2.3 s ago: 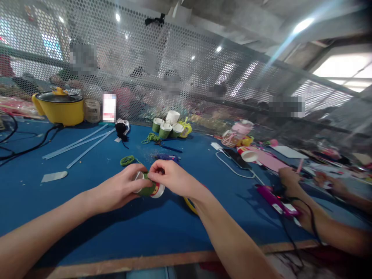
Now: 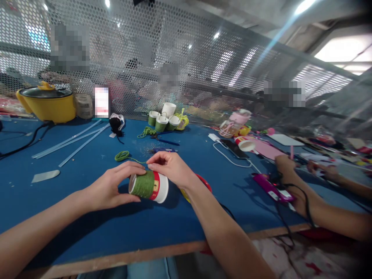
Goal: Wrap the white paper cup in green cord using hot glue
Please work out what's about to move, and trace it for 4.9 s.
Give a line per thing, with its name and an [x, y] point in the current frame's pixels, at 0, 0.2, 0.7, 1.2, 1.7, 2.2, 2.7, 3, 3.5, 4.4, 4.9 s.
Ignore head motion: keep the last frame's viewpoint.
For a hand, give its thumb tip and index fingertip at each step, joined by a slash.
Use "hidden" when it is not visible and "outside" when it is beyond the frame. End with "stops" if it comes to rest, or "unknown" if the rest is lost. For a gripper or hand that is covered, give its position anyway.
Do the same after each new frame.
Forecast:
paper cup partly wrapped in green cord: [149, 186] [149, 186] [149, 184] [145, 171] [138, 171] [137, 170] [137, 170] [136, 174] [133, 172] stops
blue hot glue gun: [164, 152] [164, 152] [164, 152] [164, 152] [164, 152] [165, 153] [167, 139] [166, 149] [166, 162] [167, 167] [166, 170]
left hand: [140, 198]/[146, 175] [140, 198]/[146, 174] [140, 197]/[146, 174] [136, 181]/[139, 164] [137, 186]/[142, 156] [133, 180]/[137, 161] [130, 179]/[136, 161] [128, 184]/[137, 164] [128, 180]/[134, 162] stops
right hand: [147, 167]/[148, 165] [146, 166]/[148, 164] [146, 165]/[147, 163] [158, 146]/[150, 148] [142, 183]/[141, 155] [172, 154]/[173, 156] [163, 150]/[165, 150] [162, 158]/[160, 161] [160, 171]/[171, 180] [161, 175]/[164, 180] [162, 178]/[165, 186]

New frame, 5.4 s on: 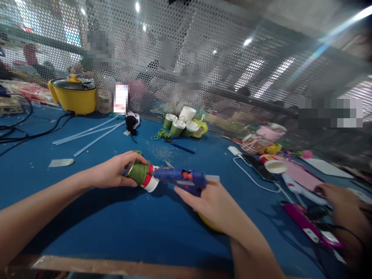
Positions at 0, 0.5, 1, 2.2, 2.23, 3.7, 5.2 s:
blue hot glue gun: [184, 179] [185, 178] [185, 174] [185, 177] [185, 177] [184, 179] [192, 150]
right hand: [177, 185]/[183, 197] [178, 184]/[188, 199] [178, 183]/[196, 201] [178, 184]/[183, 198] [178, 184]/[182, 196] [176, 187]/[193, 209] [185, 157]/[188, 161]

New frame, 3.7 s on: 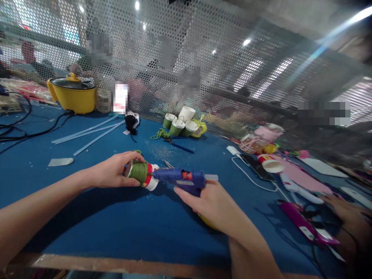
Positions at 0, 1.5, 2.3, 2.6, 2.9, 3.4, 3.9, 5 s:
paper cup partly wrapped in green cord: [143, 174] [147, 174] [153, 182] [152, 185] [153, 186] [154, 194] [157, 196] [159, 194]
blue hot glue gun: [184, 178] [191, 149] [184, 156] stops
left hand: [138, 182]/[144, 165] [138, 181]/[147, 166] [137, 185]/[156, 179] [137, 187]/[157, 184] [142, 192]/[157, 172] [147, 203]/[154, 179] [147, 205]/[157, 181] [146, 199]/[160, 181]
right hand: [176, 186]/[193, 208] [184, 156]/[187, 160] [157, 151]/[153, 166] [151, 168]/[153, 170] [161, 158]/[165, 161] [168, 152]/[166, 151] [162, 158]/[159, 156] [155, 168]/[153, 168]

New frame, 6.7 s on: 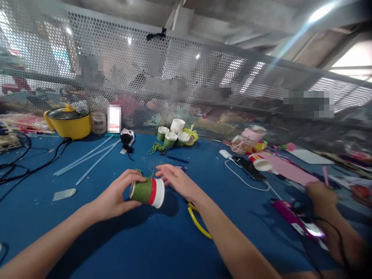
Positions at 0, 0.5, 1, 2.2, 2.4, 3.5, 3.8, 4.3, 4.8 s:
paper cup partly wrapped in green cord: [148, 191] [149, 193] [151, 206] [144, 175] [146, 185] stops
blue hot glue gun: [180, 168] [180, 168] [180, 168] [181, 164] [175, 165] [177, 179] stops
left hand: [141, 201]/[146, 183] [144, 201]/[148, 178] [145, 213]/[155, 190] [141, 180]/[142, 167] [142, 193]/[145, 177] [141, 192]/[145, 175] [141, 192]/[147, 176] stops
right hand: [159, 166]/[154, 170] [153, 206]/[153, 180] [159, 175]/[145, 182] [181, 173]/[182, 169] [177, 175]/[177, 169] [171, 186]/[176, 193] [171, 186]/[171, 189] [172, 184]/[167, 187] [173, 186]/[166, 191]

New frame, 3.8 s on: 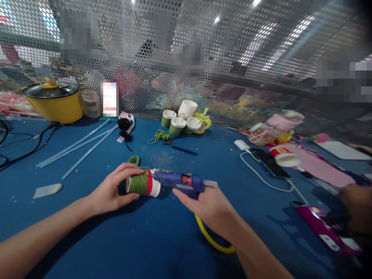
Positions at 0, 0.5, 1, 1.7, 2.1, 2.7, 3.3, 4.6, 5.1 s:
paper cup partly wrapped in green cord: [144, 183] [144, 184] [144, 184] [144, 183] [144, 183] [144, 183] [144, 183] [146, 189] [146, 190]
blue hot glue gun: [183, 181] [182, 183] [183, 184] [183, 187] [184, 188] [183, 187] [184, 189] [186, 190] [187, 189]
left hand: [138, 192]/[144, 173] [138, 192]/[145, 173] [138, 193]/[146, 174] [139, 192]/[145, 172] [139, 193]/[144, 172] [140, 193]/[144, 172] [139, 191]/[143, 171] [138, 197]/[148, 181] [138, 197]/[149, 184]
right hand: [175, 187]/[174, 191] [176, 187]/[169, 191] [178, 190]/[168, 194] [178, 193]/[168, 196] [181, 192]/[173, 196] [182, 186]/[175, 194] [180, 192]/[175, 193] [185, 190]/[177, 197] [184, 189]/[179, 196]

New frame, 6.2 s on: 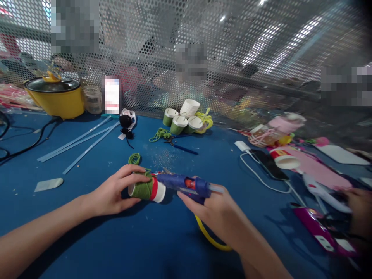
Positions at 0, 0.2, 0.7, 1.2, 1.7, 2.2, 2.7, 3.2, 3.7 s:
paper cup partly wrapped in green cord: [148, 189] [148, 190] [146, 185] [146, 182] [148, 185] [151, 194] [152, 198] [152, 200] [154, 200]
blue hot glue gun: [187, 184] [186, 185] [189, 189] [196, 167] [185, 158] [192, 166] stops
small coil of green cord: [134, 159] [134, 159] [134, 159] [134, 159] [134, 159] [134, 159] [138, 163] [142, 165] [143, 165]
left hand: [139, 195]/[150, 180] [139, 196]/[151, 183] [139, 194]/[148, 176] [139, 190]/[147, 172] [138, 193]/[149, 177] [140, 200]/[155, 188] [143, 207]/[154, 180] [144, 209]/[151, 184] [143, 212]/[154, 188]
right hand: [183, 185]/[177, 194] [184, 184]/[177, 193] [184, 193]/[179, 197] [186, 176]/[190, 185] [185, 159]/[193, 167] [154, 162]/[148, 182] [154, 165]/[158, 169] [160, 159]/[163, 165] [155, 167]/[158, 174]

